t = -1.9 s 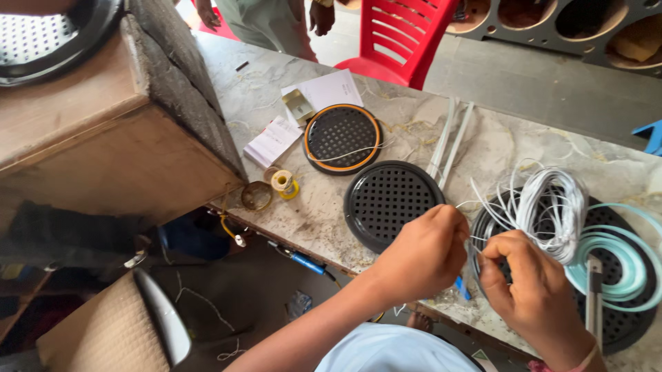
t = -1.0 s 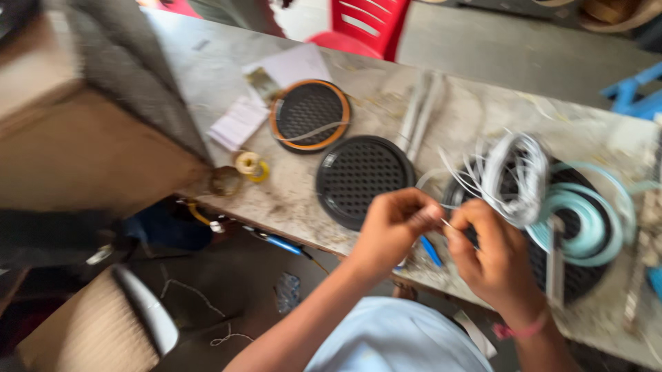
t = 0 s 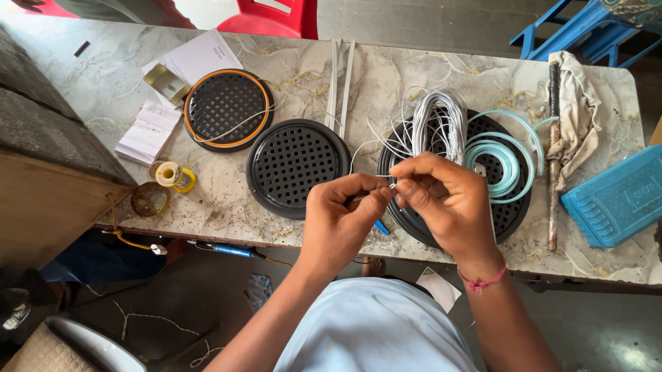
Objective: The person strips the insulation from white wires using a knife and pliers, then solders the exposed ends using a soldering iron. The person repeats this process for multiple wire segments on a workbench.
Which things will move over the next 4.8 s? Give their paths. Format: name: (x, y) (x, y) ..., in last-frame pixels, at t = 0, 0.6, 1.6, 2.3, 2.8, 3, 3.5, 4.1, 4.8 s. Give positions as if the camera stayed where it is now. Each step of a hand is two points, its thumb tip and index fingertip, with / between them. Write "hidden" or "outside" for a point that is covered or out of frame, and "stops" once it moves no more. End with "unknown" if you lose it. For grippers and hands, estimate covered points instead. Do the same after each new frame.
short white wire piece: (390, 185) (380, 187) (372, 186) (380, 182) (322, 156) (269, 136) (265, 155) (269, 169) (248, 180)
blue-handled pliers: (380, 225) (380, 225) (380, 225) (380, 225) (380, 225) (380, 225) (316, 194) (183, 142) (144, 154)
left hand: (387, 193)/(390, 194) (381, 190)/(382, 180) (365, 173)/(374, 182) (377, 182)/(382, 184) (320, 158)/(325, 160) (270, 134)/(274, 139) (263, 154)/(268, 159) (267, 172)/(273, 177) (249, 180)/(257, 186)
right hand: (399, 184)/(394, 175) (395, 185)/(394, 182) (388, 190)/(390, 187) (388, 181)/(389, 181) (434, 163)/(427, 163) (415, 185)/(411, 185) (325, 222)/(348, 197) (286, 185)/(276, 155) (289, 191)/(267, 156)

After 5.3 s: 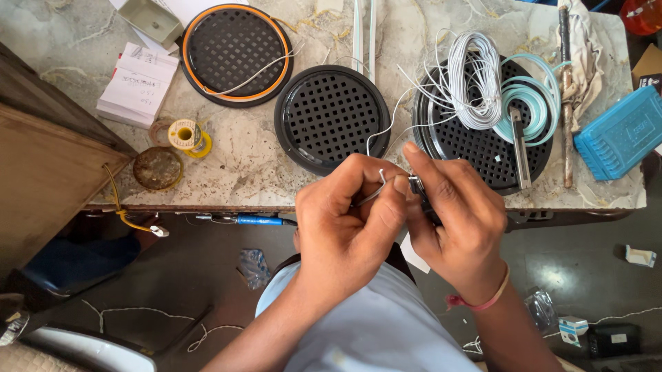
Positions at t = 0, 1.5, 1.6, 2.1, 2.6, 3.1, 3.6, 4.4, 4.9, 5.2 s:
short white wire piece: (382, 183) (430, 160) (429, 161) (399, 182) (407, 181) (358, 165) (392, 145) (475, 152) (462, 146) (344, 120)
blue-handled pliers: (422, 194) (475, 184) (473, 184) (463, 191) (467, 188) outside hidden hidden hidden (430, 186)
left hand: (395, 184)/(392, 188) (420, 173)/(423, 180) (420, 172)/(425, 179) (425, 179)/(426, 181) (433, 184)/(427, 183) (372, 152)/(383, 154) (390, 146)/(394, 152) (483, 153)/(477, 162) (471, 148)/(460, 146) (434, 154)/(444, 137)
right hand: (407, 185)/(413, 142) (441, 170)/(441, 124) (441, 172)/(439, 124) (447, 178)/(442, 132) (452, 181)/(452, 139) (626, 121)/(653, 83) (391, 168)/(397, 147) (506, 162)/(516, 140) (490, 137)/(497, 135) (454, 131)/(443, 142)

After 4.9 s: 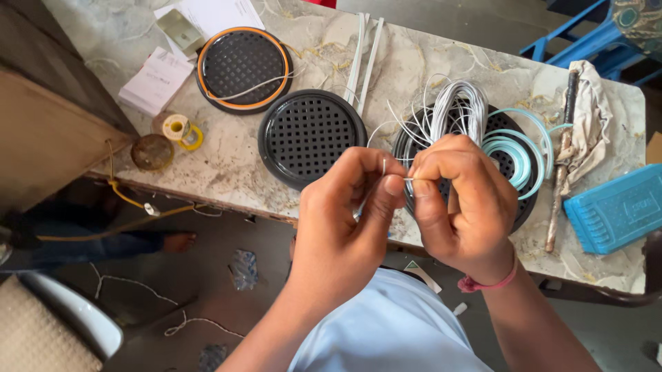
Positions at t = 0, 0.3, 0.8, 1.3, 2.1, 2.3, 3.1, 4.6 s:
short white wire piece: (393, 177) (295, 136) (333, 165) (276, 131) (345, 173) (267, 133) (337, 171) (331, 174)
left hand: (398, 179)/(393, 177) (363, 177)/(366, 161) (347, 170)/(344, 171) (348, 173)/(347, 154) (353, 186)/(347, 173) (346, 176)/(345, 159) (347, 184)/(341, 171) (335, 186)/(327, 174)
right hand: (418, 172)/(424, 172) (390, 163)/(383, 173) (359, 169)/(367, 152) (371, 163)/(367, 172) (365, 171)/(376, 170) (371, 165)/(368, 172) (358, 171)/(366, 167) (352, 172)/(359, 163)

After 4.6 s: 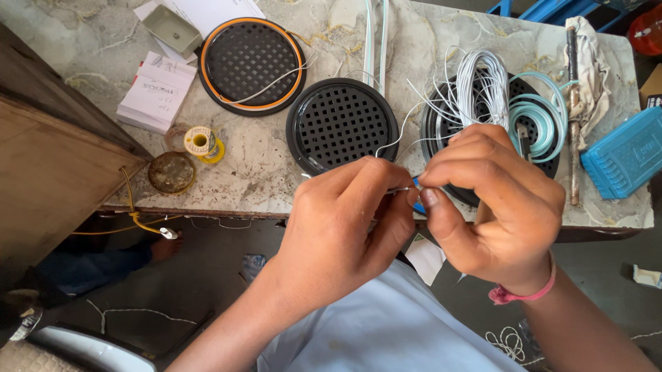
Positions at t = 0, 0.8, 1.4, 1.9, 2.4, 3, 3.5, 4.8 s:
short white wire piece: (401, 189) (403, 186) (450, 199) (408, 227) (552, 235) (519, 249) (520, 253) (300, 225)
left hand: (405, 200)/(400, 190) (407, 196)/(405, 181) (447, 198)/(446, 202) (526, 220)/(530, 217) (549, 231)/(547, 231) (531, 238)/(540, 235) (533, 248)/(526, 251) (297, 226)/(299, 220)
right hand: (428, 184)/(434, 174) (432, 184)/(433, 187) (471, 188)/(476, 170) (528, 191)/(525, 198) (578, 220)/(600, 213) (544, 211)/(527, 200) (543, 227)/(567, 228) (414, 187)/(409, 192)

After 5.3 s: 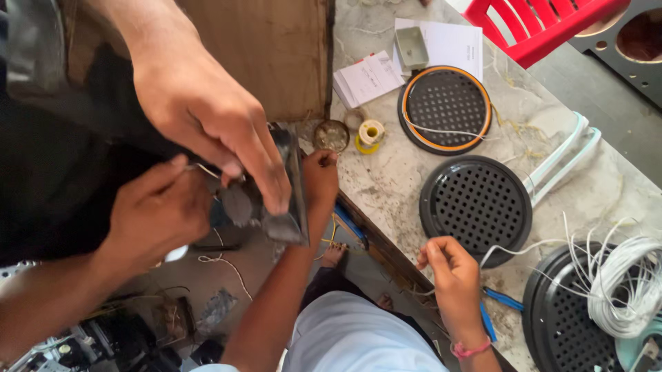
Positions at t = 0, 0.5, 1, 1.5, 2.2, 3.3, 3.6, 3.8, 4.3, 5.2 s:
short white wire piece: (333, 154) (330, 144) (327, 134) (324, 123) hidden (341, 173) (339, 181) (342, 184) (352, 181) (339, 191)
blue soldering iron: (346, 220) (346, 220) (346, 220) (346, 220) (346, 220) (346, 220) (346, 220) (349, 205) (365, 193) (455, 216)
left hand: (336, 158)/(334, 158) (322, 155)/(324, 152) (321, 127)/(320, 127) (324, 125)/(321, 127) (325, 127)/(321, 130) (344, 173)/(336, 176) (336, 184)/(331, 186) (340, 185)/(332, 189) (351, 182)/(343, 188) (336, 191)/(335, 193)
right hand: (433, 245)/(423, 255) (435, 248)/(427, 257) (447, 248)/(441, 254) (446, 245)/(439, 250) (446, 244)/(441, 250) (354, 247)/(346, 246) (348, 219)/(345, 219) (343, 215)/(340, 217) (341, 205)/(341, 204) (444, 230)/(448, 230)

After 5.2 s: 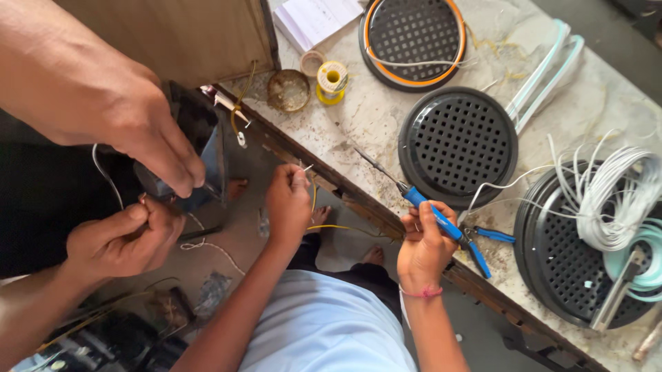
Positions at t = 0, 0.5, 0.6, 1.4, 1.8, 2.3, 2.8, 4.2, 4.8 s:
short white wire piece: (305, 168) (318, 166) (320, 167) (326, 167) (338, 168) (362, 180) (372, 188) (373, 194) (371, 194)
blue soldering iron: (428, 211) (421, 219) (418, 219) (417, 218) (417, 207) (472, 212) (441, 210) (431, 203) (424, 199)
left hand: (302, 169)/(301, 170) (323, 167)/(321, 169) (324, 168)/(322, 169) (328, 167)/(326, 169) (334, 168)/(333, 170) (359, 179)/(357, 183) (369, 187)/(363, 191) (373, 196)/(366, 198) (373, 196)/(365, 200)
right hand: (427, 205)/(432, 204) (428, 209)/(431, 209) (427, 210)/(430, 210) (427, 207)/(429, 208) (430, 202)/(433, 202) (470, 237)/(482, 239) (424, 237)/(442, 243) (416, 227)/(430, 236) (411, 224)/(424, 233)

